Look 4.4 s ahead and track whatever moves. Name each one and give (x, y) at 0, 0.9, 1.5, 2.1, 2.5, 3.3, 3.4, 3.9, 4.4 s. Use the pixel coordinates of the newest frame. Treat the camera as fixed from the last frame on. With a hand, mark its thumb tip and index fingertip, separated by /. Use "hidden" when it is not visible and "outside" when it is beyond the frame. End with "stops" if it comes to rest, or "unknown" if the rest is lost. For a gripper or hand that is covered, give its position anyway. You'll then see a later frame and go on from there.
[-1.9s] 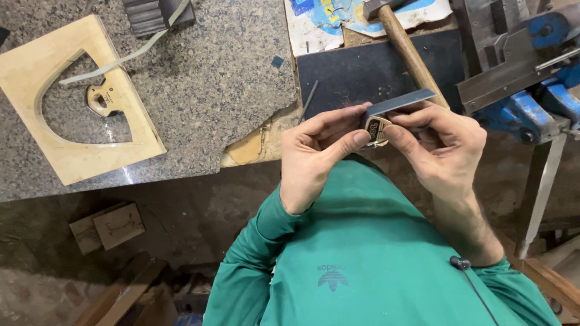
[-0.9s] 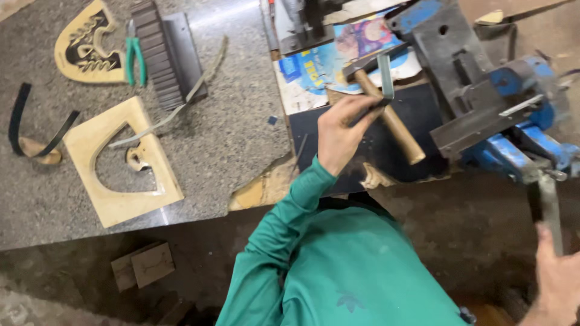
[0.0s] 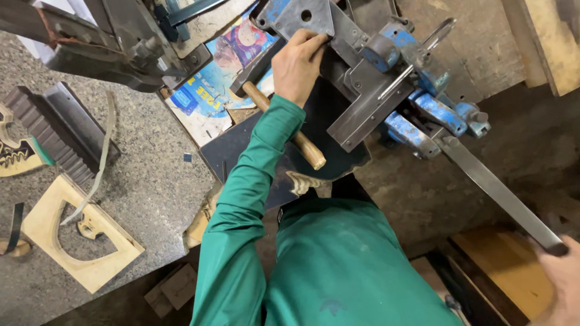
bent blue steel strip: (331, 25) (338, 30) (341, 31) (318, 64) (294, 99) (233, 181) (218, 174) (230, 181) (234, 198)
small wooden template block: hidden (265, 166) (265, 166) (265, 166) (265, 166) (265, 166) (270, 169) (235, 198) (237, 218)
long steel lever handle of the bender: (503, 194) (510, 202) (501, 194) (508, 197) (478, 226) stops
left hand: (323, 45)/(325, 37) (312, 42)/(322, 34) (313, 40)/(328, 33) (312, 54)/(316, 42) (288, 136)/(277, 117) (230, 199)/(217, 183) (220, 196)/(211, 176) (225, 201)/(220, 185) (227, 218)/(223, 199)
right hand: (518, 234)/(533, 239) (525, 247)/(541, 252) (523, 245)/(538, 245) (518, 236)/(539, 234) (444, 199)/(452, 196) (251, 176)/(241, 158) (266, 167)/(263, 145) (241, 201)/(238, 182) (241, 217)/(239, 204)

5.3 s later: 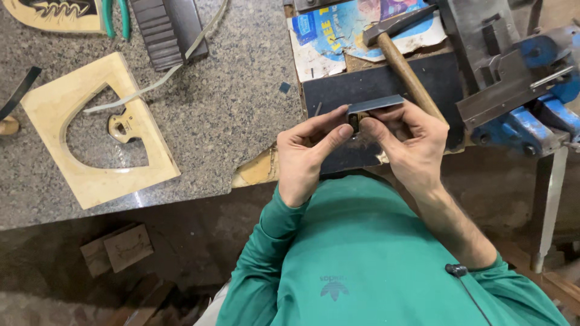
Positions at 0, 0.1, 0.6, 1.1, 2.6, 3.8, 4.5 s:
bent blue steel strip: (370, 105) (375, 104) (381, 108) (363, 119) (444, 48) outside outside
small wooden template block: (358, 122) (361, 122) (367, 128) (362, 135) hidden hidden hidden
long steel lever handle of the bender: (550, 206) (550, 206) (550, 206) (550, 206) (561, 175) (486, 205) (480, 202)
left hand: (347, 131)/(344, 108) (349, 131)/(346, 108) (358, 138)/(354, 112) (348, 136)/(343, 119) (428, 73)/(438, 47) (437, 3)/outside (436, 10)/outside
right hand: (368, 123)/(371, 116) (372, 122)/(378, 116) (380, 128)/(384, 121) (373, 130)/(371, 126) (541, 174)/(560, 164) (499, 240)/(508, 249) (496, 244)/(504, 250)

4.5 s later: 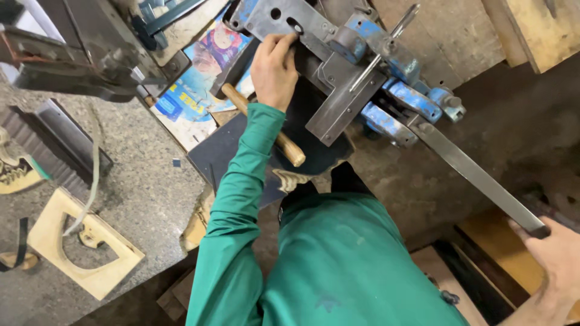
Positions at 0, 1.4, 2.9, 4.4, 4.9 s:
bent blue steel strip: (298, 30) hidden (221, 191) (221, 201) (236, 190)
small wooden template block: hidden hidden (230, 214) (230, 210) (245, 201)
long steel lever handle of the bender: (480, 178) (466, 191) (462, 226) stops
left hand: (291, 49)/(293, 35) (279, 150)/(307, 149) (220, 211)/(213, 198) (218, 226)/(209, 198) (237, 212)/(232, 193)
right hand: (513, 223)/(528, 226) (440, 172)/(449, 145) (234, 217)/(229, 198) (228, 215)/(229, 205) (242, 206)/(243, 198)

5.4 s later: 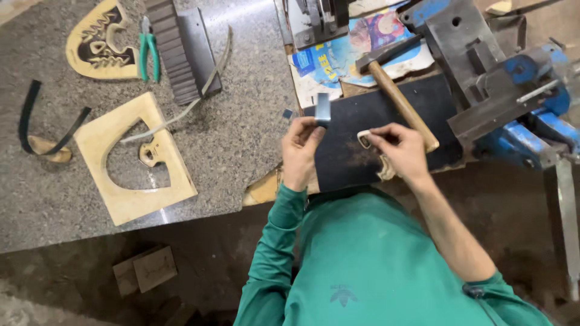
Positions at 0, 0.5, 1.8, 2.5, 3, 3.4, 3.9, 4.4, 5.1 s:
bent blue steel strip: (323, 110) (423, 48) (442, 27) (441, 15) (438, 20) (423, 28) (394, 44) (308, 123) (340, 138)
small wooden template block: (364, 139) (341, 131) (341, 131) (341, 131) (341, 131) (341, 131) (341, 131) (357, 136) (332, 164)
long steel lever handle of the bender: (568, 222) (568, 222) (509, 218) (509, 219) (513, 224) (529, 236) (547, 218) stops
left hand: (322, 131)/(319, 125) (394, 70)/(405, 60) (418, 25)/(430, 23) (412, 27)/(428, 20) (415, 30)/(428, 23) (409, 2)/outside (388, 65)/(384, 29) (293, 140)/(293, 125) (319, 157)/(314, 144)
right hand: (368, 136)/(369, 131) (521, 213)/(550, 209) (514, 262)/(526, 266) (518, 266)/(532, 265) (520, 274)/(539, 274) (542, 287)/(550, 295) (428, 177)/(433, 165) (355, 139)/(355, 129) (344, 166)/(345, 149)

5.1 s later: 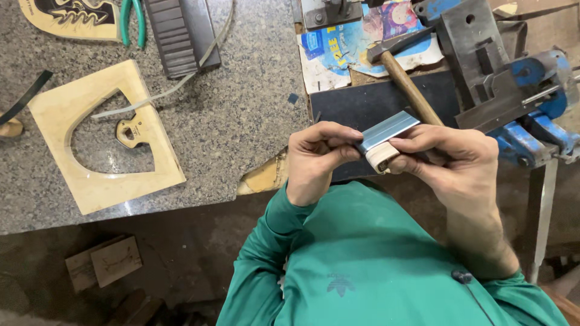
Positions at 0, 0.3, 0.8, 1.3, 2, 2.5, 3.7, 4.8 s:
bent blue steel strip: (385, 130) (398, 132) (406, 121) (411, 119) (425, 126) (421, 129) (334, 115) (462, 27)
small wooden template block: (382, 158) (393, 159) (395, 135) (399, 131) (415, 141) (411, 148) (416, 148) (356, 123)
long steel lever handle of the bender: (545, 219) (545, 219) (545, 219) (545, 219) (545, 219) (545, 219) (545, 219) (485, 230)
left hand: (354, 150)/(352, 135) (362, 155)/(365, 135) (380, 150)/(376, 117) (387, 141)/(384, 115) (400, 148)/(399, 120) (398, 152)/(393, 125) (330, 126)/(328, 120) (438, 29)/(453, 25)
right hand: (392, 159)/(396, 141) (401, 159)/(411, 147) (398, 143)/(409, 135) (406, 136)/(411, 129) (425, 142)/(427, 142) (423, 146)/(429, 143) (431, 157)/(433, 150) (501, 273)/(512, 279)

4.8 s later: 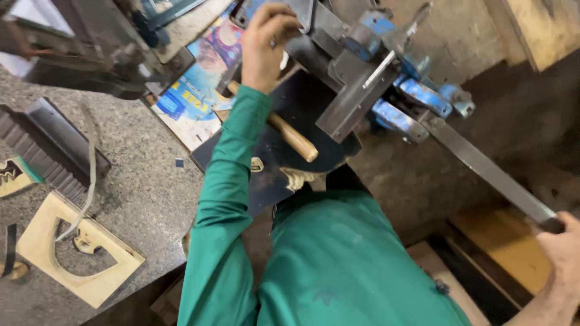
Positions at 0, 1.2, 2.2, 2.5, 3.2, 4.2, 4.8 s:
bent blue steel strip: (310, 18) (314, 14) (321, 20) (317, 20) (268, 97) (196, 179) (201, 186)
small wooden template block: (256, 164) (256, 164) (256, 164) (256, 164) (256, 164) (289, 154) (266, 166)
long steel lever handle of the bender: (494, 174) (478, 169) (486, 170) (484, 173) (475, 152) (457, 223) (457, 223)
left hand: (290, 32)/(297, 24) (291, 20)/(301, 10) (287, 29)/(303, 25) (293, 30)/(307, 22) (271, 112)/(264, 92) (195, 200)/(190, 188) (199, 205)/(190, 196)
right hand: (517, 223)/(534, 226) (512, 213)/(521, 210) (512, 212)/(526, 205) (514, 211)/(524, 204) (484, 159)/(493, 150) (285, 155)/(288, 141) (272, 173)/(269, 157)

